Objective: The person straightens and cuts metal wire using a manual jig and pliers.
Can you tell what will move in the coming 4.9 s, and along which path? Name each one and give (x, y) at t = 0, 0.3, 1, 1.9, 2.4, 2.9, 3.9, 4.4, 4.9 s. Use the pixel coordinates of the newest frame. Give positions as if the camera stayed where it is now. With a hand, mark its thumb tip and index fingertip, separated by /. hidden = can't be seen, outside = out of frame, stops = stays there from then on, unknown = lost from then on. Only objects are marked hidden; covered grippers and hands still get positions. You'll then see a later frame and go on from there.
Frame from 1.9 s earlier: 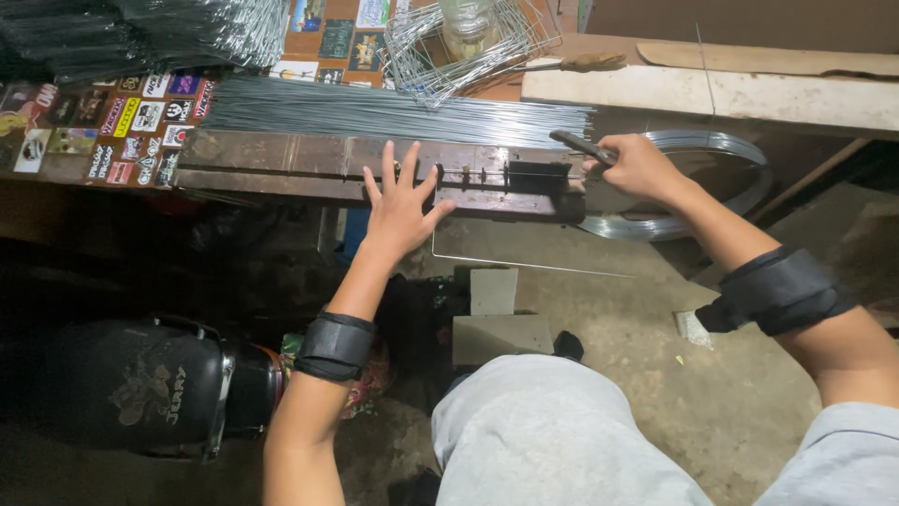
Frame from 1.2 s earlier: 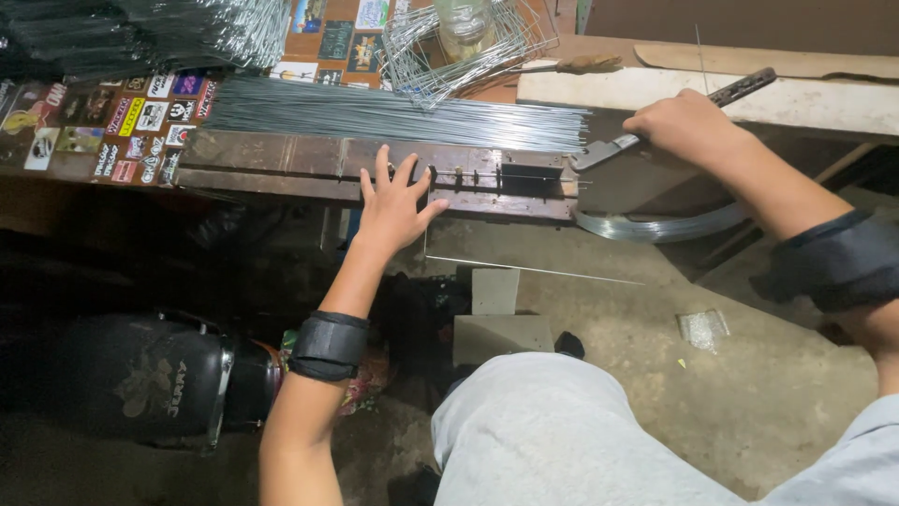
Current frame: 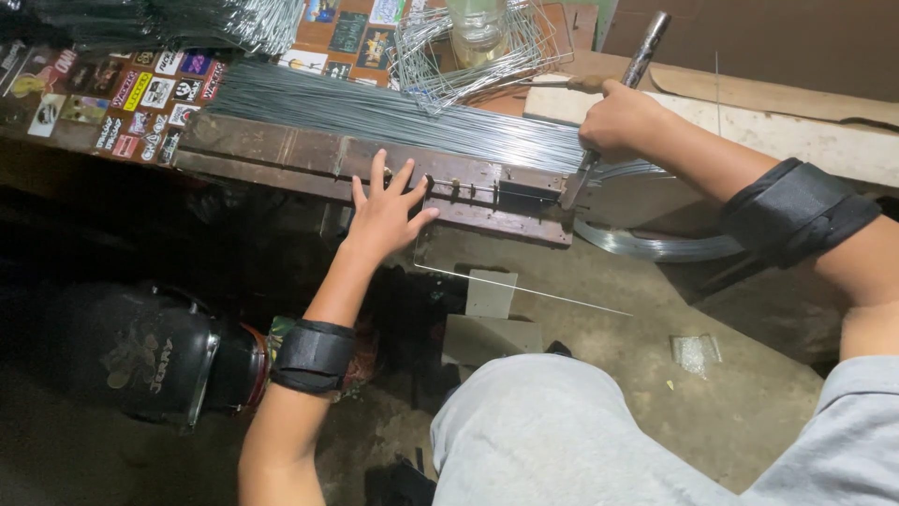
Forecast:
dark metal wire-bending wrench: (615, 112) (602, 109) (587, 108) (637, 135) (659, 175) (649, 220) (647, 232) (634, 263) (694, 179)
thin bent silver wire: (416, 263) (415, 264) (414, 263) (417, 262) (421, 258) (420, 253) (414, 253) (415, 258) (464, 184)
left hand: (434, 216)/(425, 184) (434, 216)/(425, 185) (434, 215)/(425, 184) (434, 215)/(423, 181) (438, 214)/(424, 176) (439, 210)/(424, 171) (434, 202)/(421, 170) (426, 199)/(419, 177) (417, 175)/(423, 160)
right hand: (608, 146)/(613, 146) (595, 144)/(602, 142) (591, 145)/(588, 143) (615, 167)/(612, 157) (626, 196)/(636, 190) (616, 220)/(624, 220) (623, 234)/(624, 229) (591, 289)/(596, 290) (642, 203)/(642, 192)

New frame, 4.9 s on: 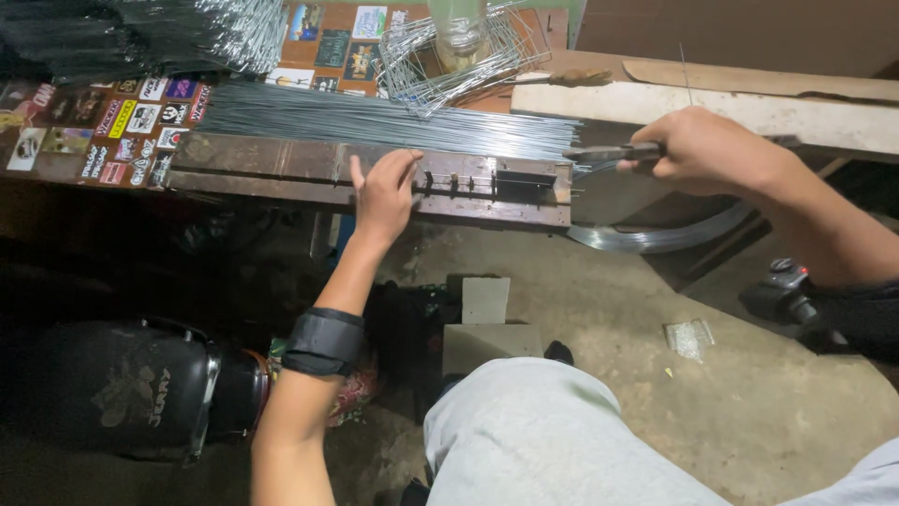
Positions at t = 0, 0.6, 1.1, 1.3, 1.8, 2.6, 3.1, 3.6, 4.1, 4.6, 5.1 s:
dark metal wire-bending wrench: (681, 148) (693, 115) (652, 174) (649, 178) (646, 183) (646, 178) (674, 129) (632, 109) (603, 100) (586, 103) (597, 117)
thin bent silver wire: (464, 173) (472, 158) (432, 248) (430, 249) (426, 259) (426, 256) (425, 256) (423, 256) stops
left hand: (416, 169)/(421, 154) (413, 160)/(418, 145) (427, 206)/(426, 171) (427, 207)/(426, 174) (428, 219)/(426, 183) (440, 203)/(433, 178) (442, 205)/(433, 179) (439, 206)/(429, 180) stops
right hand: (635, 175)/(634, 166) (668, 126)/(639, 105) (623, 186)/(606, 177) (613, 187)/(603, 179) (606, 189)/(598, 182) (606, 186)/(610, 178) (647, 142)/(640, 134) (614, 138)/(619, 139) (592, 130)/(598, 130) (586, 139)/(585, 137) (591, 148)/(591, 144)

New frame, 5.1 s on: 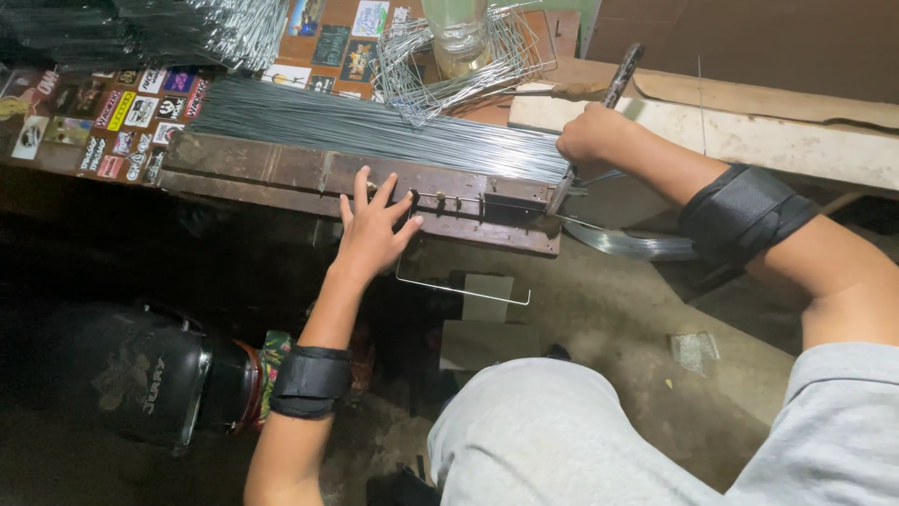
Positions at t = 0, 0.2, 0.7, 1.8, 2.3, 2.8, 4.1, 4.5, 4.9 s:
dark metal wire-bending wrench: (596, 129) (609, 137) (640, 168) (621, 235) (629, 239) (632, 238) (578, 270) (562, 228) (577, 200)
thin bent silver wire: (398, 277) (398, 275) (397, 269) (411, 275) (430, 280) (445, 284) (458, 286) (453, 229) (459, 313)
left hand: (419, 224)/(412, 201) (419, 224)/(412, 198) (419, 218)/(411, 194) (420, 217)/(408, 196) (420, 219)/(410, 197) (419, 220)/(408, 198) (419, 210)/(406, 185) (422, 201)/(424, 185) (435, 253)/(441, 238)
right hand: (587, 162)/(588, 158) (590, 159)/(593, 157) (611, 196)/(620, 187) (600, 238)/(608, 239) (600, 241)/(611, 240) (603, 239)/(615, 237) (549, 268)/(542, 271) (532, 243)/(535, 242) (547, 213)/(553, 207)

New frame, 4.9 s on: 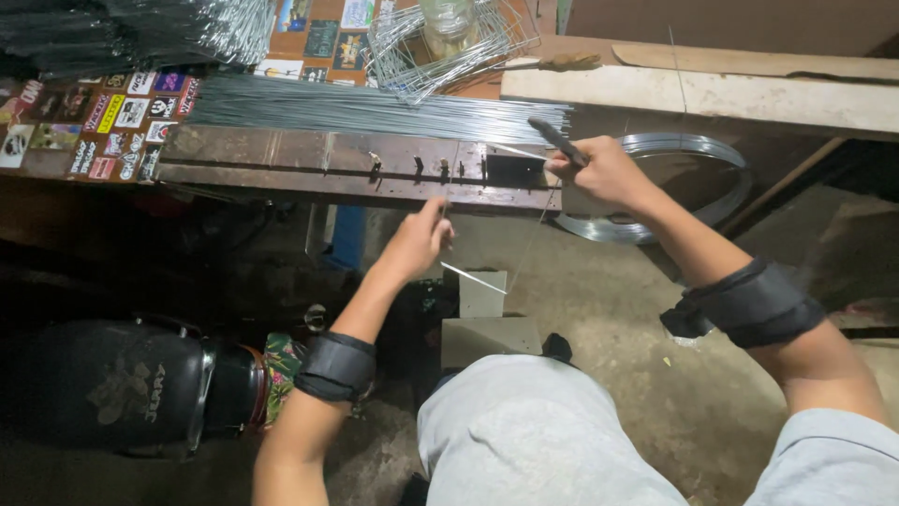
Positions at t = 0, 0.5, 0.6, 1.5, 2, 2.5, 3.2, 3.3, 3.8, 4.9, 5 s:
dark metal wire-bending wrench: (576, 155) (579, 164) (579, 164) (574, 168) (575, 169) (565, 167) (565, 167) (563, 171) (575, 192) (577, 203) (568, 204)
thin bent silver wire: (471, 275) (485, 284) (490, 285) (493, 290) (494, 291) (490, 297) (486, 298) (485, 298) (484, 307) stops
left hand: (444, 220)/(449, 206) (458, 236)/(453, 208) (460, 239)/(453, 209) (461, 247)/(454, 198) (461, 246)/(453, 196) (460, 249)/(453, 197) (457, 201)/(453, 170) (458, 202)/(454, 172) (461, 204)/(456, 177) stops
right hand: (549, 168)/(554, 166) (552, 160)/(559, 167) (553, 161)/(557, 165) (546, 159)/(551, 167) (548, 162)/(554, 174) (544, 165)/(558, 177) (546, 170)/(556, 177) (547, 170)/(556, 177) (562, 198)/(566, 192) (545, 205)/(555, 206) (546, 214)/(552, 212)

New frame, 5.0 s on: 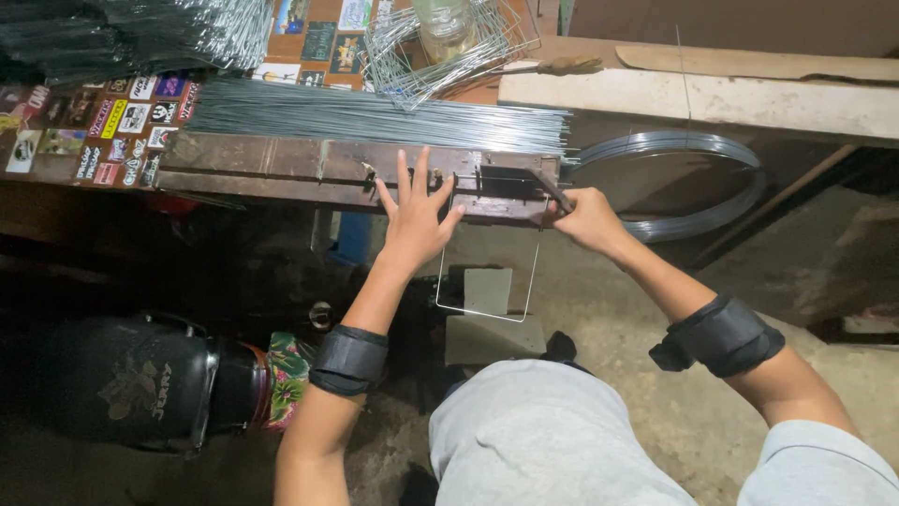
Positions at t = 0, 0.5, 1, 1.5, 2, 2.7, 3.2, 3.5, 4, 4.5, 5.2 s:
dark metal wire-bending wrench: (569, 207) (559, 207) (566, 203) (543, 201) (567, 185) (626, 102) (588, 95) (564, 91) (559, 96) (557, 98) (609, 117)
right hand: (546, 216)/(553, 215) (536, 223)/(558, 218) (541, 215)/(555, 211) (522, 204)/(534, 201) (547, 188)/(553, 191) (601, 140)/(610, 132) (577, 133)/(582, 132) (560, 128)/(566, 128) (560, 135)/(562, 129) (562, 136)/(562, 132) (581, 143)/(588, 141)

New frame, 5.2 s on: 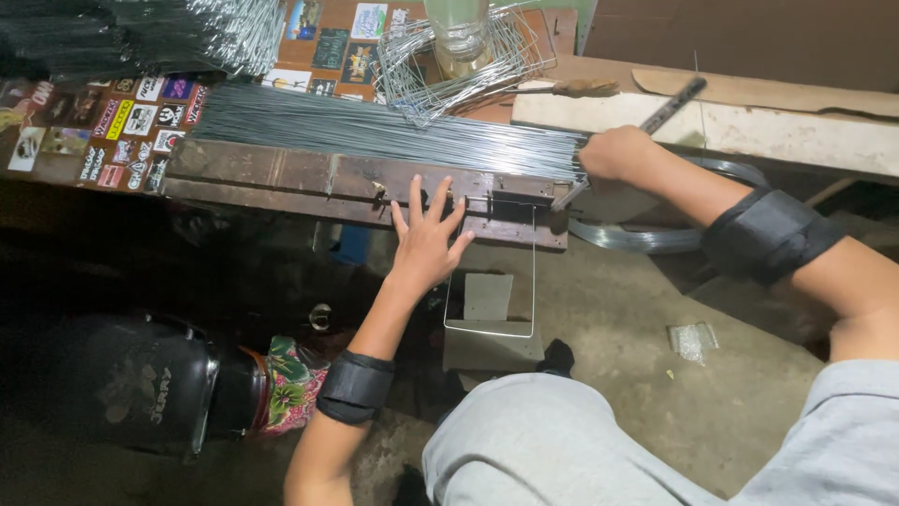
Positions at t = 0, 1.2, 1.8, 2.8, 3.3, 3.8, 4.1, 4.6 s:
dark metal wire-bending wrench: (628, 145) (628, 230) (623, 237) (570, 266) (564, 267) (578, 261) (586, 261) (581, 220)
thin bent silver wire: (487, 332) (483, 328) (481, 328) (490, 332) (479, 333) (516, 264) (532, 262) (518, 238)
left hand: (470, 238)/(463, 207) (473, 236)/(462, 204) (472, 234)/(461, 201) (465, 229)/(459, 200) (456, 233)/(445, 197) (454, 236)/(439, 205) (455, 233)/(444, 196) (441, 216)/(442, 181)
right hand: (598, 169)/(605, 167) (604, 232)/(612, 230) (601, 240)/(610, 247) (544, 260)/(535, 263) (529, 249)/(532, 260) (544, 255)/(544, 265) (554, 271)/(552, 277) (551, 232)/(547, 237)

